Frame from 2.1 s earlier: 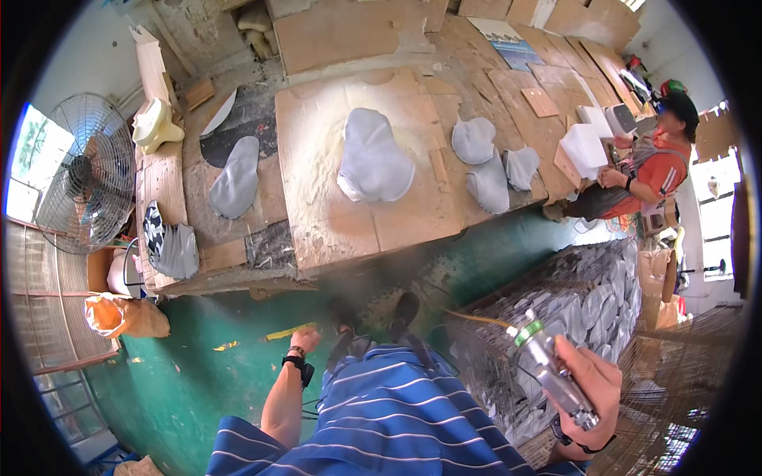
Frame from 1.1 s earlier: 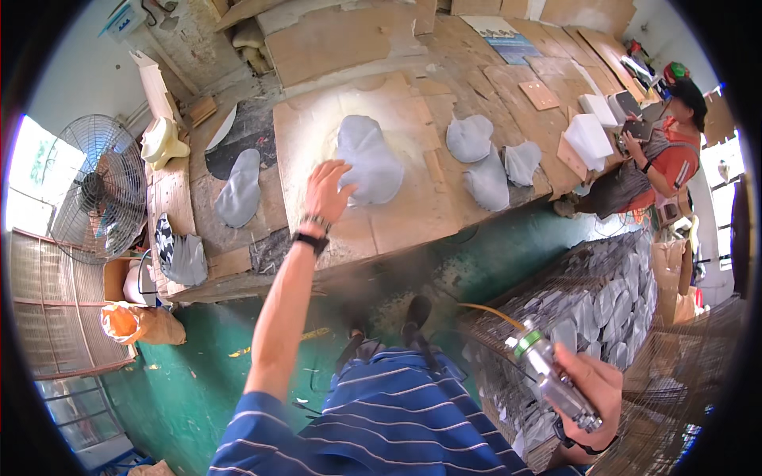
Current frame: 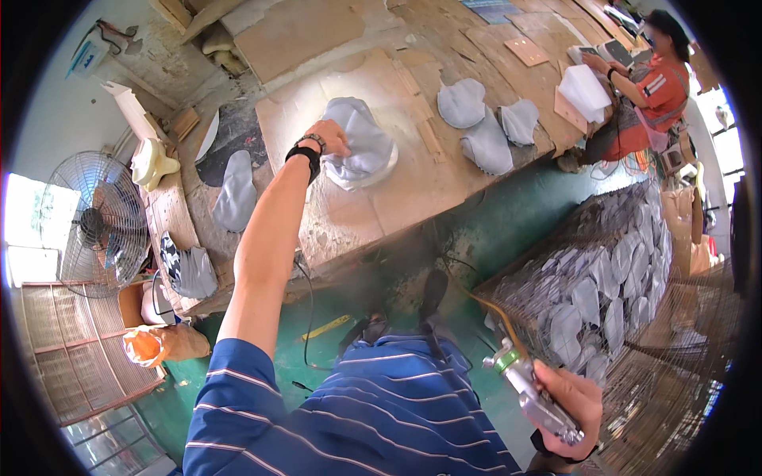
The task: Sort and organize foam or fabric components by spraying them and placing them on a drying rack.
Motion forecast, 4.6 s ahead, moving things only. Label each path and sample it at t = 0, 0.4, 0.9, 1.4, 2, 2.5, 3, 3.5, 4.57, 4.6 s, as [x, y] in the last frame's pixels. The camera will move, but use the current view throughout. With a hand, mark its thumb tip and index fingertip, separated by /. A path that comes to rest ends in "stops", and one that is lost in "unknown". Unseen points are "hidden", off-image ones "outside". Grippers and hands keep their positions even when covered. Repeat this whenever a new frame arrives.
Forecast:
metal spray gun with green collar: [532, 393] [521, 400] [579, 326] [568, 285] [560, 282] [562, 263] [575, 252] [535, 297] [359, 403] [353, 403]
grey fabric saddle cover: [360, 140] [359, 140] [360, 138] [371, 65] [446, 41] [429, 82] stops
left hand: [345, 154]/[342, 145] [345, 153]/[341, 145] [338, 165]/[334, 154] [332, 68]/[322, 59] [422, 47]/[422, 31] [414, 89]/[416, 74] [386, 173]/[382, 160] [330, 308]/[329, 306] [314, 329]/[317, 327] [315, 329]/[317, 327]
right hand: [530, 414]/[541, 365] [513, 423]/[534, 375] [570, 346]/[582, 302] [559, 305]/[569, 259] [553, 298]/[561, 265] [559, 277]/[561, 247] [577, 272]/[573, 224] [551, 308]/[535, 254] [365, 425]/[352, 373] [358, 423]/[344, 375]

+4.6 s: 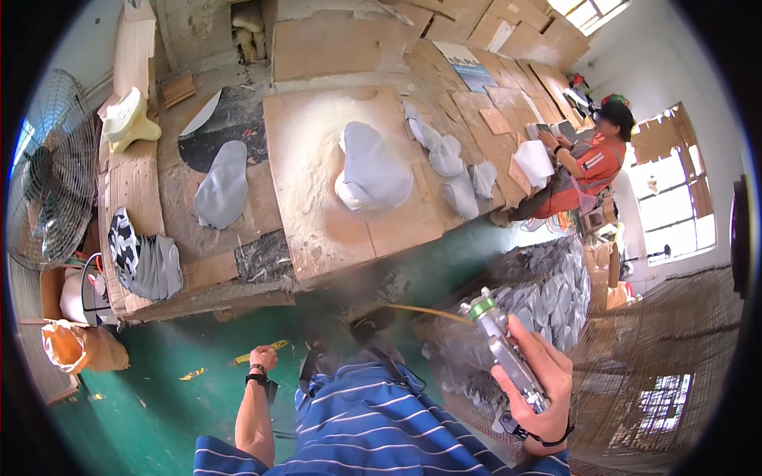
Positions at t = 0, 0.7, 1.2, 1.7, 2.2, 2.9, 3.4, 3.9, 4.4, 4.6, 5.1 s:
metal spray gun with green collar: [504, 350] [496, 418] [522, 405] [556, 356] [563, 332] [578, 291] [570, 266] [568, 263] [565, 302] [577, 285] [578, 300]
left hand: [270, 349]/[271, 348] [279, 361]/[281, 359] [280, 311]/[280, 308] [358, 194]/[350, 179] [333, 196]/[333, 179] [309, 207]/[294, 196] [292, 301]/[287, 293] [296, 317]/[293, 312] [301, 310]/[297, 305] [303, 306]/[300, 301] [335, 225]/[331, 215]
right hand: [494, 375]/[508, 323] [497, 429]/[506, 390] [515, 420]/[528, 383] [551, 372]/[560, 335] [567, 353]/[562, 313] [579, 302]/[578, 272] [569, 282]/[571, 243] [565, 282]/[566, 238] [569, 318]/[565, 281] [573, 305]/[576, 264] [580, 313]/[580, 280]

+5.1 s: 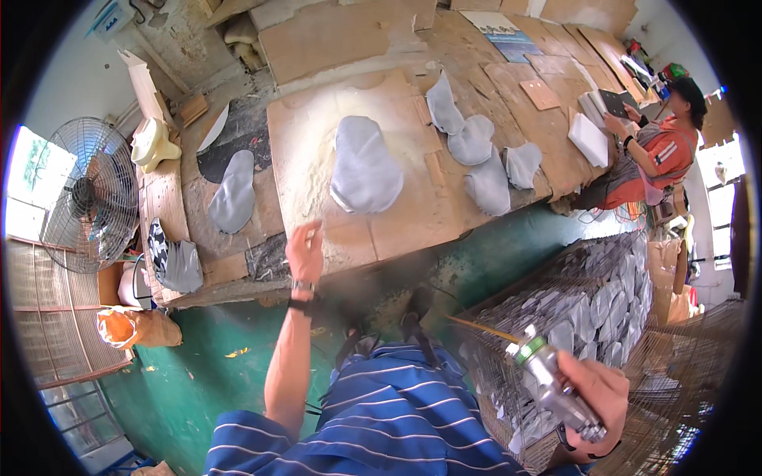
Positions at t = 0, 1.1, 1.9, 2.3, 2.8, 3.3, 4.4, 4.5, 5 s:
metal spray gun with green collar: [552, 384] [550, 401] [537, 370] [523, 346] [529, 335] [547, 317] [560, 380] [564, 377] [544, 362]
grey fabric saddle cover: [366, 167] [365, 159] [362, 77] [488, 70] [521, 100] [502, 124] stops
left hand: [321, 232]/[318, 221] [342, 178]/[337, 171] [327, 73]/[322, 62] [466, 55]/[463, 40] [512, 101]/[517, 87] [495, 175]/[493, 147] [360, 212]/[347, 159] [354, 216]/[332, 168] [328, 307]/[321, 290]
right hand: [552, 403]/[564, 356] [544, 419]/[560, 377] [525, 388]/[542, 348] [517, 361]/[530, 330] [523, 346]/[533, 322] [540, 326]/[548, 302] [552, 390]/[566, 355] [556, 388]/[573, 350] [538, 380]/[556, 326]

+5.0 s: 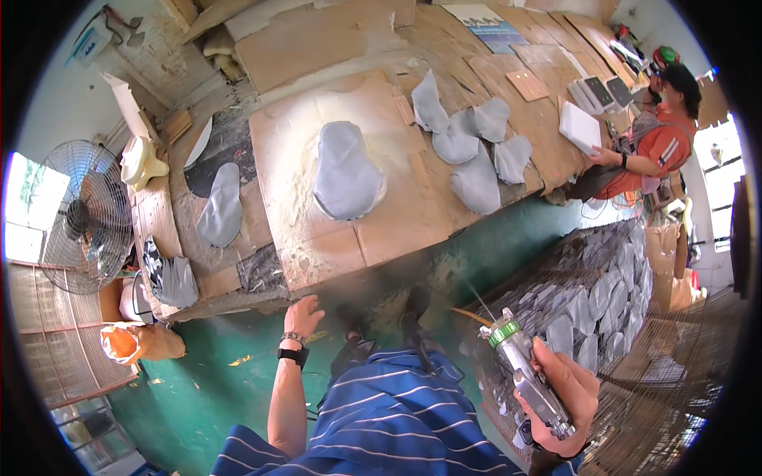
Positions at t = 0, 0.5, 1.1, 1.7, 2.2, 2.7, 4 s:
metal spray gun with green collar: [527, 376] [404, 450] outside outside [466, 463] [528, 418] [505, 411]
left hand: [322, 313]/[314, 297] [306, 339]/[301, 327] [269, 260]/[278, 249] [352, 169]/[348, 160] [352, 158]/[348, 167] [297, 150]/[293, 140] [307, 334]/[313, 338]
right hand: [523, 393]/[540, 340] [411, 454]/[415, 424] outside outside/[417, 468] [464, 467]/[481, 440] [519, 429]/[540, 391] [508, 424]/[515, 380]

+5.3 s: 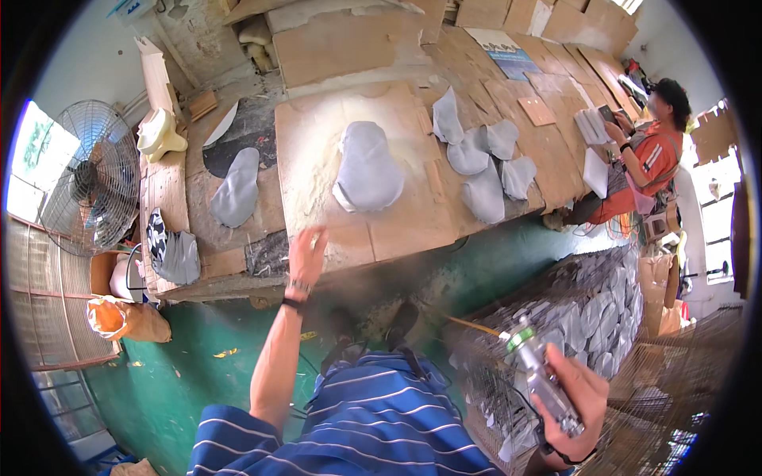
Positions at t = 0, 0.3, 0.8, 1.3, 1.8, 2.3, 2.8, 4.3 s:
metal spray gun with green collar: [543, 380] [550, 385] [516, 408] [477, 421] [541, 352] [544, 321] [539, 313] [491, 277]
grey fabric saddle cover: [369, 168] [369, 168] [369, 162] [370, 162] [373, 161] [454, 84] [504, 72] [544, 58]
grey fabric saddle cover: hidden hidden hidden hidden hidden [426, 157] [464, 156] [486, 267]
left hand: [324, 236]/[322, 228] [354, 189]/[353, 177] [352, 175]/[348, 169] [355, 176]/[351, 169] [350, 183]/[345, 174] [415, 71]/[413, 53] [488, 53]/[481, 41] [515, 40]/[521, 31]
right hand: [534, 395]/[553, 346] [543, 401]/[560, 354] [506, 422]/[527, 382] [471, 435]/[484, 392] [529, 372]/[545, 328] [536, 337]/[548, 302] [533, 328]/[542, 299] [492, 291]/[491, 268]

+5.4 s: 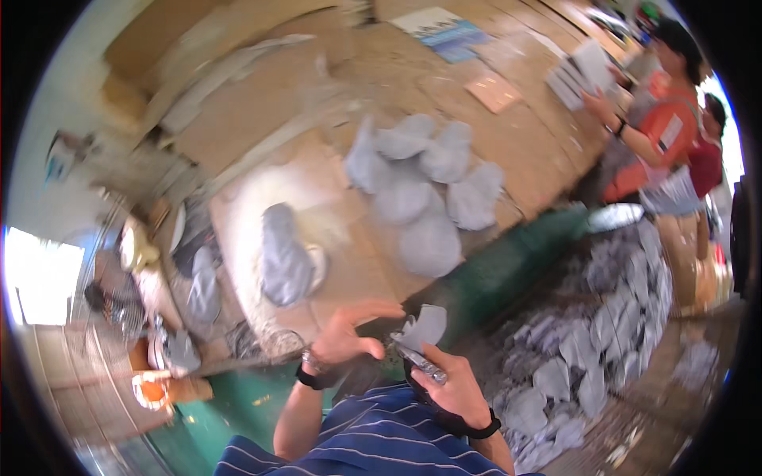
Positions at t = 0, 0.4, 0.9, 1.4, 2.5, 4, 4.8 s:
metal spray gun with green collar: [418, 359] [357, 374] [384, 382] [370, 389] [352, 405] outside outside
grey fabric saddle cover: [424, 327] [335, 334] [287, 275] [308, 250] [286, 255] stops
left hand: [391, 354]/[399, 316] [312, 338]/[309, 324] [272, 259]/[272, 253] [277, 210]/[272, 204] [301, 305]/[286, 262] [305, 301]/[282, 247] [293, 375]/[288, 358]
right hand: [415, 378]/[415, 345] [364, 385]/[355, 341] [379, 394]/[386, 357] [362, 400]/[377, 371] [345, 417]/[354, 388] outside outside

